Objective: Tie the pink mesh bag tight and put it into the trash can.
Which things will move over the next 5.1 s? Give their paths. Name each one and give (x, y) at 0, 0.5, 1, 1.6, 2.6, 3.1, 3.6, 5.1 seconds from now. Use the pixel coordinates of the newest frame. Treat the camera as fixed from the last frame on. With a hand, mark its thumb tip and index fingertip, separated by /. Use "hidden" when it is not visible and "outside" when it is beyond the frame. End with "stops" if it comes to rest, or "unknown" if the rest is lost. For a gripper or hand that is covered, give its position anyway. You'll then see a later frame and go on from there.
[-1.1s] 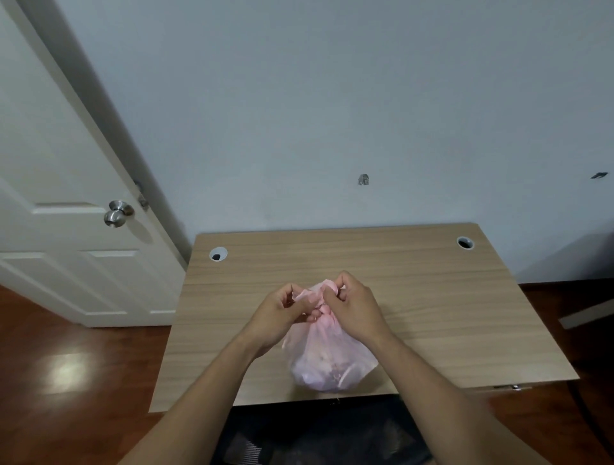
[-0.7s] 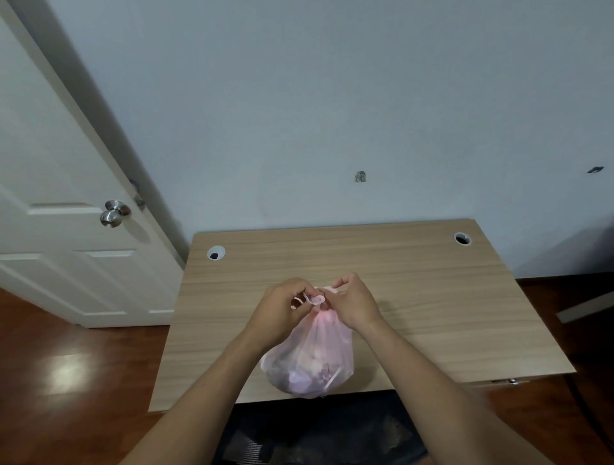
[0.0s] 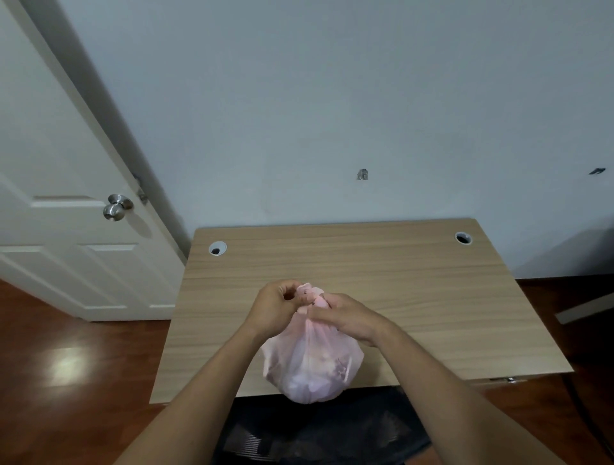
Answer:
pink translucent trash bag: (313, 355) (313, 349) (309, 346) (310, 343) (231, 374) outside outside outside
left hand: (311, 297)/(310, 300) (305, 317)/(300, 319) (287, 327)/(282, 333) (304, 338)/(310, 347) (190, 386)/(189, 373) outside unknown
right hand: (302, 306)/(310, 318) (311, 310)/(315, 332) (338, 335)/(347, 351) (329, 322)/(317, 333) (226, 354)/(218, 361) outside outside outside

